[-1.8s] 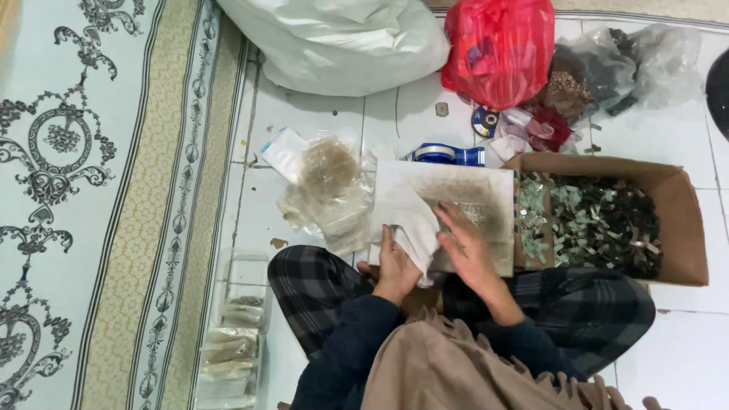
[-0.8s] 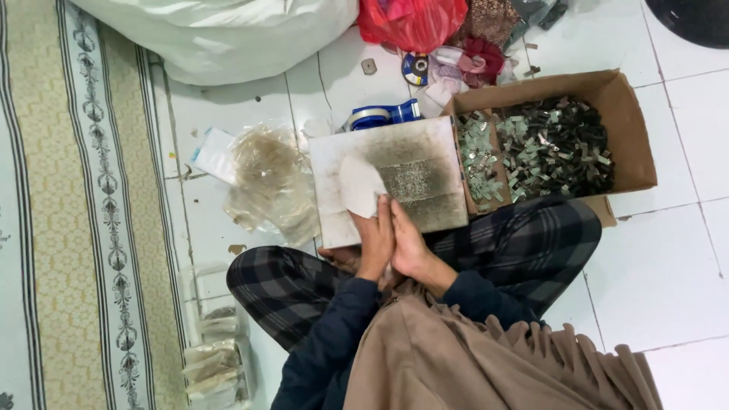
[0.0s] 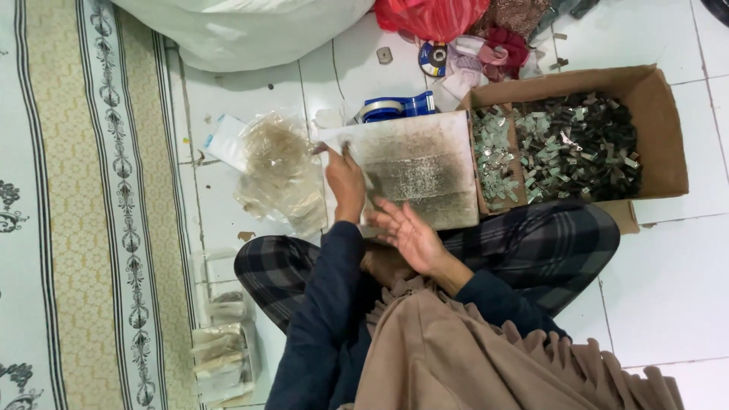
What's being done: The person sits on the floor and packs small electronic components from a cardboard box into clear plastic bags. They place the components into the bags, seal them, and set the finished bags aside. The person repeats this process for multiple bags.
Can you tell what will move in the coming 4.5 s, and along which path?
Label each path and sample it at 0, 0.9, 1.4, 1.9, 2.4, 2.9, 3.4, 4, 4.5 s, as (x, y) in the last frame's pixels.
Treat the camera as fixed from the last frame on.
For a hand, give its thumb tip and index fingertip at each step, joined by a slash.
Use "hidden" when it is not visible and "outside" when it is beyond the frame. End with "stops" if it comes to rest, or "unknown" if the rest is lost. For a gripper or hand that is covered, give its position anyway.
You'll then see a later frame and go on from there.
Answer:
white and brown cloth: (333, 155) (324, 109) stops
left hand: (344, 150)/(342, 141) (387, 108)/(381, 89) (489, 167)/(501, 156) (483, 168)/(491, 157) (483, 169)/(486, 166) (483, 165)/(488, 161) (485, 160)/(490, 158) stops
right hand: (407, 202)/(375, 197) (502, 220)/(490, 203) (570, 138)/(563, 129) (550, 142)/(554, 135) (558, 137)/(562, 126) (565, 126)/(565, 120) (548, 159)/(547, 157) (574, 128)/(575, 121) (557, 129)/(558, 128)

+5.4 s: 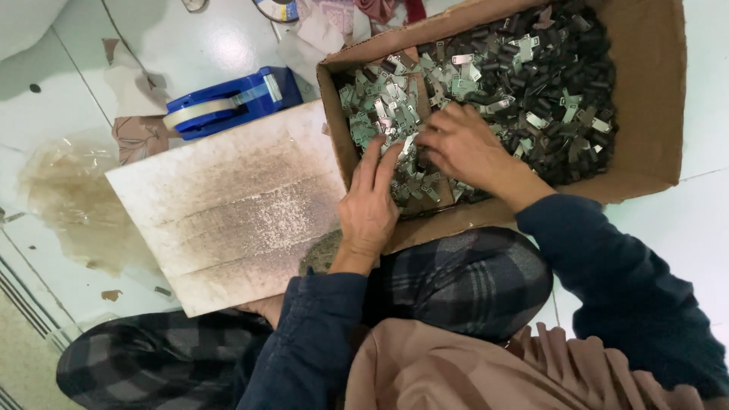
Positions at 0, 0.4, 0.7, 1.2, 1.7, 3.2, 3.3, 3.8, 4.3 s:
left hand: (379, 172)/(401, 143) (375, 177)/(396, 143) (375, 173)/(393, 139) (378, 173)/(395, 140) (383, 172)/(406, 157) (390, 172)/(402, 154) (386, 172)/(403, 152) (397, 175)/(405, 171) (398, 175)/(409, 176)
right hand: (426, 156)/(422, 143) (397, 194)/(391, 181) (405, 172)/(394, 168) (411, 195)/(407, 188) (413, 163)/(406, 157) (456, 98)/(461, 100) (453, 98)/(451, 95) (436, 90)/(440, 82) (438, 113)/(441, 86)

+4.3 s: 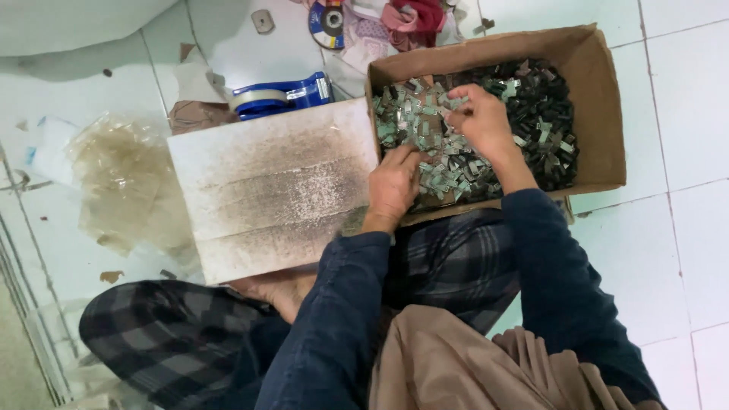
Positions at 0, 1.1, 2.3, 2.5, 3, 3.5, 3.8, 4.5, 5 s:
small bunch of flat silver metal pieces: (415, 157) (278, 168) stops
small bunch of flat silver metal pieces: hidden hidden hidden hidden (403, 149) (283, 184) (288, 167) stops
left hand: (416, 160)/(426, 160) (410, 170)/(414, 167) (400, 147)/(400, 149) (404, 150)/(403, 151) (401, 161)/(396, 158) (286, 184)/(266, 178) (358, 151)/(365, 141) (394, 142)/(395, 153) (392, 142)/(395, 151)
right hand: (448, 117)/(451, 98) (436, 132)/(433, 126) (418, 124)/(431, 113) (427, 125)/(431, 122) (421, 115)/(427, 110) (329, 163)/(323, 151) (439, 94)/(434, 85) (428, 171)/(427, 164) (417, 118)/(418, 113)

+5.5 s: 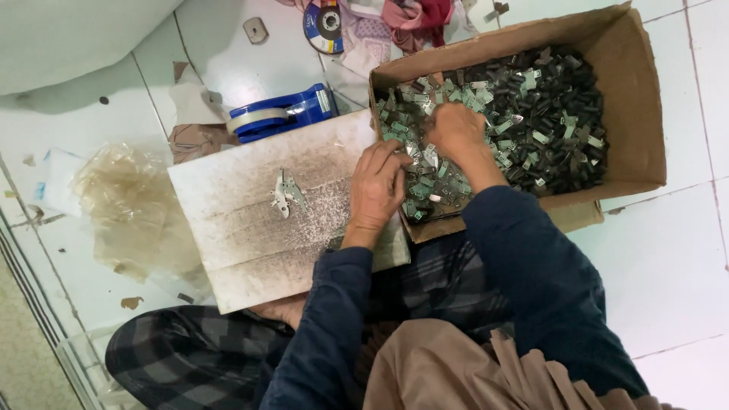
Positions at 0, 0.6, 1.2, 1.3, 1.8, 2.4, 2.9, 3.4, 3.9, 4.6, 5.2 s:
long flat silver metal piece: hidden (408, 160) (389, 140) (389, 140) (390, 141) stops
left hand: (400, 161)/(409, 164) (417, 161)/(410, 158) (375, 145)/(371, 144) (374, 144)/(372, 143) stops
right hand: (433, 129)/(437, 130) (435, 169)/(433, 166) (420, 148)/(408, 134) (438, 146)/(426, 142) (415, 157)/(402, 153) (423, 158)/(405, 150) (427, 184)/(417, 187) (440, 173)/(421, 186) (442, 142)/(412, 127) (436, 157)/(423, 155) (433, 180)/(427, 185)

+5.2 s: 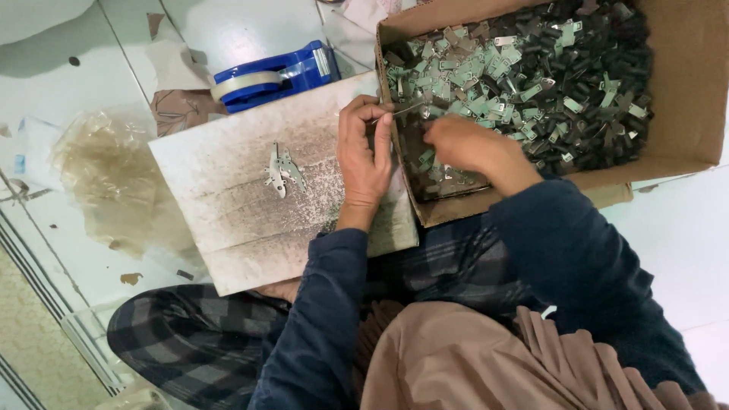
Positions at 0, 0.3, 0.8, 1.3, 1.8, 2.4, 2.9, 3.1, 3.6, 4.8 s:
long flat silver metal piece: (404, 109) (403, 110) (403, 110) (404, 111) (400, 111) (402, 110) (343, 161) (304, 200) stops
left hand: (385, 117)/(383, 114) (385, 115)/(382, 113) (385, 120)/(385, 116) (383, 123)/(383, 117) (383, 122)/(382, 117) (385, 124)/(384, 121) (327, 183)/(328, 175) (252, 211)/(237, 193) (466, 158)/(479, 137) (440, 159)/(444, 144)
right hand: (445, 157)/(438, 162) (466, 127)/(451, 135) (496, 110)/(485, 101) (511, 78)/(493, 67) (493, 100)/(502, 55) (456, 80)/(454, 62) (354, 176)/(348, 174) (333, 186)/(311, 170) (526, 100)/(520, 78) (551, 101)/(554, 96)

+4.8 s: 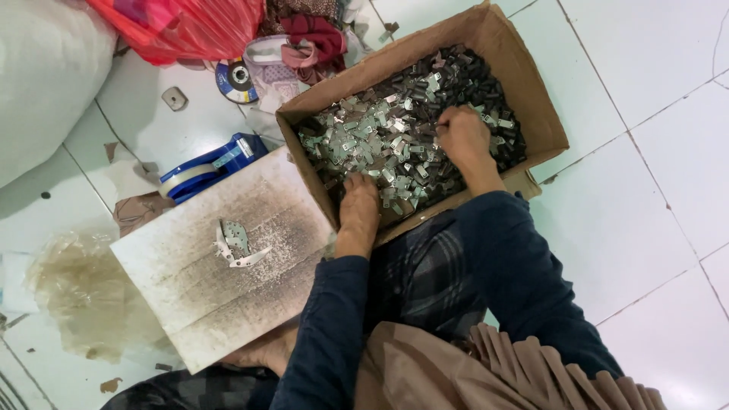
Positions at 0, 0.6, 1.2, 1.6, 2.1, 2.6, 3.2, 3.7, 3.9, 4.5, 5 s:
left hand: (368, 197)/(367, 184) (367, 189)/(365, 175) (397, 183)/(378, 165) (369, 167)/(366, 161) (375, 172)/(373, 171) (380, 175)/(379, 170) (375, 177)/(373, 165) (360, 188)/(365, 159) (361, 190)/(365, 161) (360, 190)/(365, 160) (370, 181)/(368, 168)
right hand: (441, 129)/(442, 126) (469, 117)/(476, 97) (381, 151)/(379, 147) (394, 138)/(393, 123) (478, 140)/(472, 128) (462, 137)/(456, 110) (463, 117)/(459, 104) (391, 143)/(379, 116) (410, 139)/(408, 126) (395, 142)/(365, 106) (405, 130)/(397, 131)

